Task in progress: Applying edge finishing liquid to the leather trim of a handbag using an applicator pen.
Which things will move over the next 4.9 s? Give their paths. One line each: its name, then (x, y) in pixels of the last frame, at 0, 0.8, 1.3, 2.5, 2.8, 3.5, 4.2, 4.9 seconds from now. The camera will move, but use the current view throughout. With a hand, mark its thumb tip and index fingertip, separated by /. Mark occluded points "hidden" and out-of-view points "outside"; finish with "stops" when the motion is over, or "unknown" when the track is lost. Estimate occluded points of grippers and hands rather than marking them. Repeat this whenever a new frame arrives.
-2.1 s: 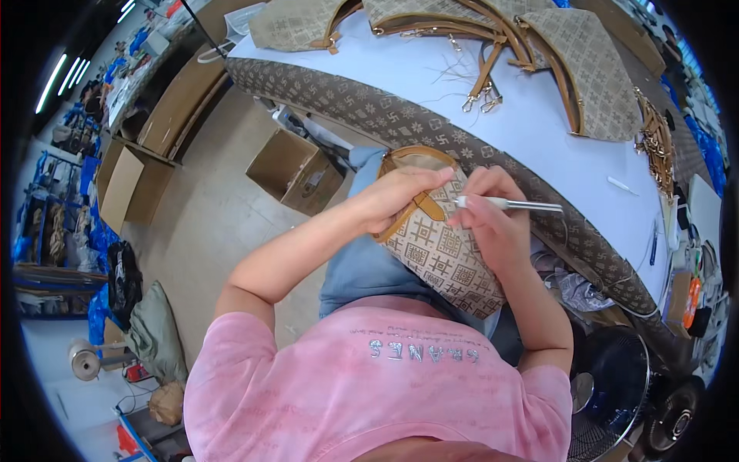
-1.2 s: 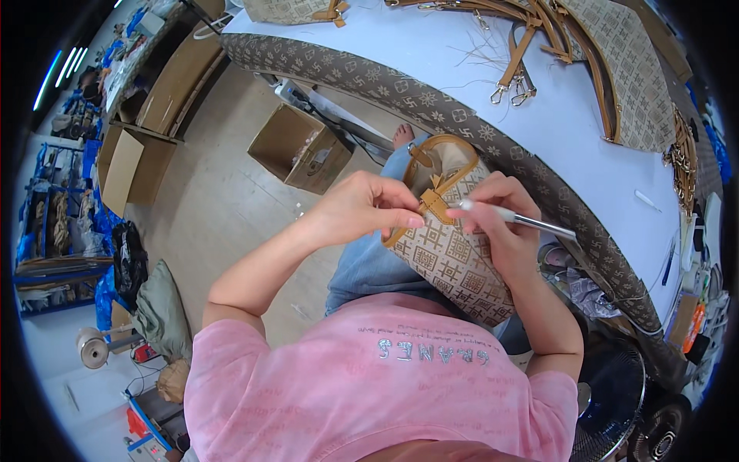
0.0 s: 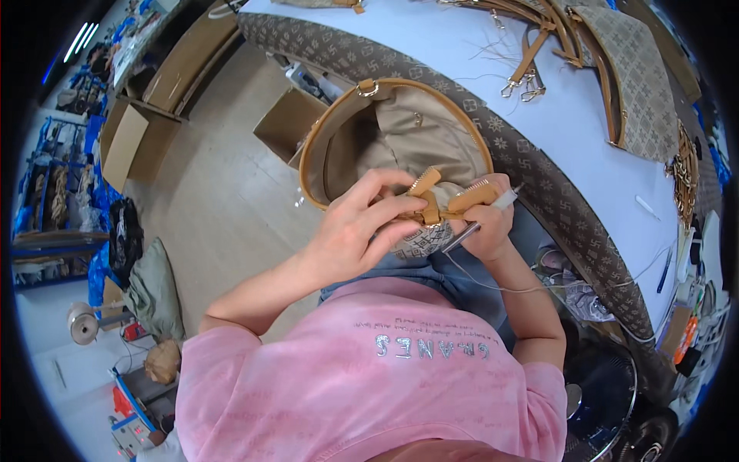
corded white and silver pen tool: (483, 217) (474, 218) (467, 213) (469, 208) (471, 208) (475, 208) (474, 209) (537, 219)
left hand: (409, 219)/(421, 205) (406, 220)/(409, 213) (390, 224)/(396, 220) (392, 221)/(400, 219) (393, 223)/(399, 219) (400, 219)/(412, 214) (403, 213)/(412, 211) (417, 225)/(422, 222)
right hand: (446, 210)/(466, 213) (436, 205)/(457, 208) (431, 210)/(449, 208) (433, 209)/(450, 200) (437, 199)/(458, 202) (443, 192)/(462, 198) (441, 194)/(463, 196) (496, 211)/(471, 221)

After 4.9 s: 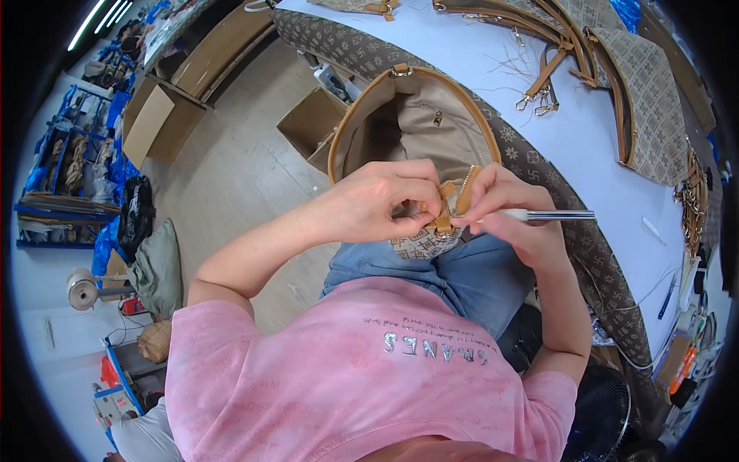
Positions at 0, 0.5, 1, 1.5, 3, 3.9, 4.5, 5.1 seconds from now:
beige patterned handbag with tan trim: (416, 156) (414, 156) (413, 156) (415, 157) (483, 230) (473, 219) stops
corded white and silver pen tool: (537, 215) (522, 211) (518, 219) (519, 221) (568, 220) (549, 215) (528, 216) (522, 220)
left hand: (423, 218)/(428, 215) (425, 220)/(430, 218) (429, 222)/(431, 217) (427, 222)/(428, 218) (463, 198)/(482, 171) (449, 178)/(466, 167) (459, 173)/(460, 165) (463, 175)/(464, 167)
right hand: (497, 203)/(475, 214) (459, 220)/(472, 216) (457, 225)/(469, 218) (456, 227)/(468, 220) (539, 201)/(540, 205) (504, 190)/(515, 190) (481, 196)/(490, 191) (479, 200)/(487, 193)

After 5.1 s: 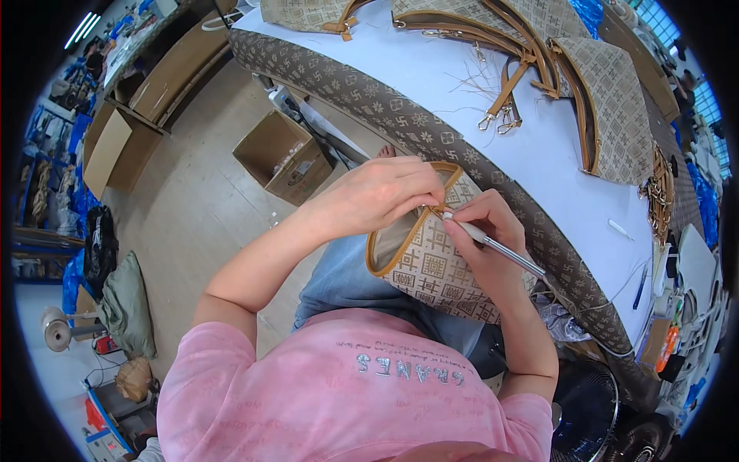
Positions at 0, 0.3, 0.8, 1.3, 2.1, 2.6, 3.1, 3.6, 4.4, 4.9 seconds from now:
beige patterned handbag with tan trim: (439, 248) (440, 248) (440, 250) (445, 244) (447, 285) (447, 268) outside outside stops
beige patterned handbag with tan trim: (445, 14) (445, 14) (445, 14) (445, 14) (445, 14) (445, 14) (445, 14) (445, 14) (487, 3) outside
corded white and silver pen tool: (493, 244) (492, 244) (494, 245) (630, 258) (667, 354) (665, 327) (661, 285) (661, 274) (655, 296) (663, 284)
left hand: (431, 204)/(432, 196) (433, 205)/(434, 197) (434, 206)/(437, 195) (380, 184)/(398, 173) (474, 220)/(507, 164) (425, 201)/(419, 177) outside (513, 22)/(540, 16) outside unknown
right hand: (448, 227)/(456, 220) (446, 227)/(455, 220) (448, 228)/(457, 221) (636, 235)/(632, 239) (692, 333)/(683, 333) (687, 311)/(683, 306) (676, 266)/(673, 260) (676, 255)/(674, 253) (669, 283)/(671, 277) (680, 282)/(682, 258)

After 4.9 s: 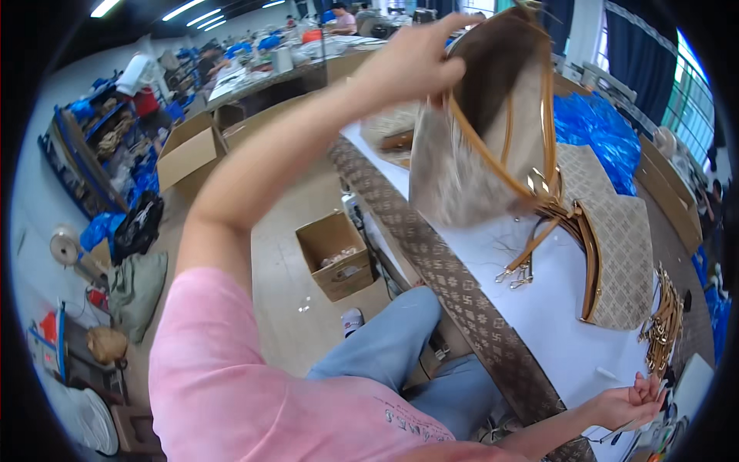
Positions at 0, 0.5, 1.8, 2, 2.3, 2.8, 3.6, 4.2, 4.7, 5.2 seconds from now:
beige patterned handbag with tan trim: (485, 133) (406, 334) (421, 345) (420, 344) (422, 342) (428, 333) (417, 336) (427, 326) stops
corded white and silver pen tool: (641, 410) (527, 349) (477, 330) (478, 336) (454, 335) (470, 318) (476, 307) (478, 296) (470, 297) (473, 300)
left hand: (457, 67)/(475, 42) (397, 331)/(395, 281) (384, 298)/(411, 299) (388, 288)/(414, 291) (401, 285)/(423, 285) (436, 281)/(430, 271) (446, 275)/(445, 261) (445, 277)/(452, 269) (441, 281)/(448, 273) (440, 284)/(447, 274)
right hand: (658, 404)/(665, 383) (489, 317)/(535, 286) (461, 310)/(465, 301) (460, 317)/(462, 316) (438, 325)/(436, 318) (450, 300)/(454, 294) (463, 289)/(463, 286) (467, 284)/(463, 273) (462, 293)/(455, 278) (459, 293)/(455, 281)

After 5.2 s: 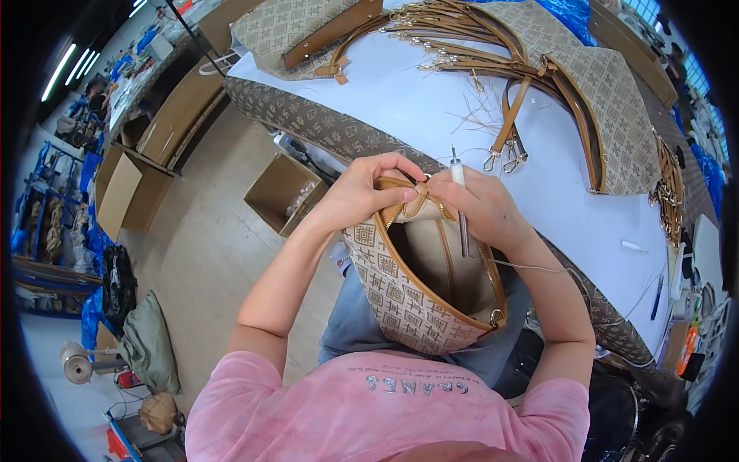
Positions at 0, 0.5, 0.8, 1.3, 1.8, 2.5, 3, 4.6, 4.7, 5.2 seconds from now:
beige patterned handbag with tan trim: (423, 266) (416, 264) (418, 273) (420, 278) (415, 276) (416, 275) (419, 275) (425, 277) (426, 277) (436, 280)
corded white and silver pen tool: (461, 206) (635, 258) (621, 237) (465, 242) (447, 240) (445, 240) (443, 238) (628, 238) (647, 233) (582, 244)
small white pointed tool: (633, 246) (633, 246) (638, 229) (447, 216) hidden hidden hidden hidden hidden (637, 275)
left hand: (412, 200)/(417, 184) (367, 185)/(375, 170) (373, 201)/(369, 183) (409, 218)/(404, 186) (407, 216)/(402, 185) (406, 214)/(402, 185) (399, 198)/(405, 186) (394, 210)/(400, 191) (393, 211)/(398, 188) (420, 219)/(406, 183)
right hand: (440, 203)/(429, 191) (647, 231)/(652, 243) (635, 222)/(641, 223) (450, 228)/(439, 203) (439, 232)/(422, 205) (434, 230)/(423, 205) (429, 226)/(424, 203) (638, 191)/(640, 184) (654, 206)/(655, 199) (575, 196)/(579, 193)

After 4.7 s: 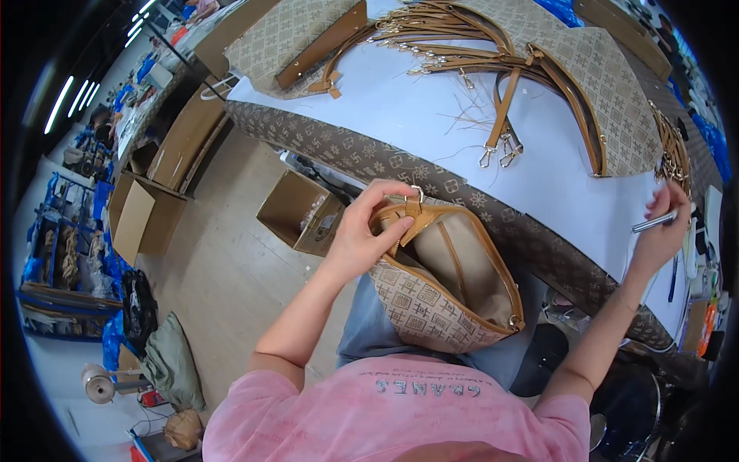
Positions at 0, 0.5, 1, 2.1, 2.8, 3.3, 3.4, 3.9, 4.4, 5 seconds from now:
beige patterned handbag with tan trim: (441, 280) (451, 281) (435, 282) (434, 275) (433, 275) (433, 274) (433, 273) (385, 242) (380, 249) (384, 248)
corded white and silver pen tool: (658, 219) (593, 236) (451, 238) (490, 221) (489, 228) (489, 228) (489, 227) (504, 272) (466, 255) (469, 313)
left hand: (405, 217)/(408, 194) (432, 223)/(416, 189) (426, 221)/(418, 196) (415, 244)/(421, 232) (414, 244)/(423, 232) (414, 243)/(424, 232) (414, 242)/(424, 231) (338, 154)/(341, 141) (398, 283)/(377, 214) (398, 305)/(391, 302)
right hand: (663, 191)/(664, 184) (582, 188)/(586, 184) (420, 230)/(429, 223) (440, 217)/(449, 217) (434, 221)/(446, 219) (434, 220)/(447, 218) (434, 219)/(447, 217) (450, 296)/(457, 255) (414, 259)/(441, 237) (427, 308)/(441, 302)

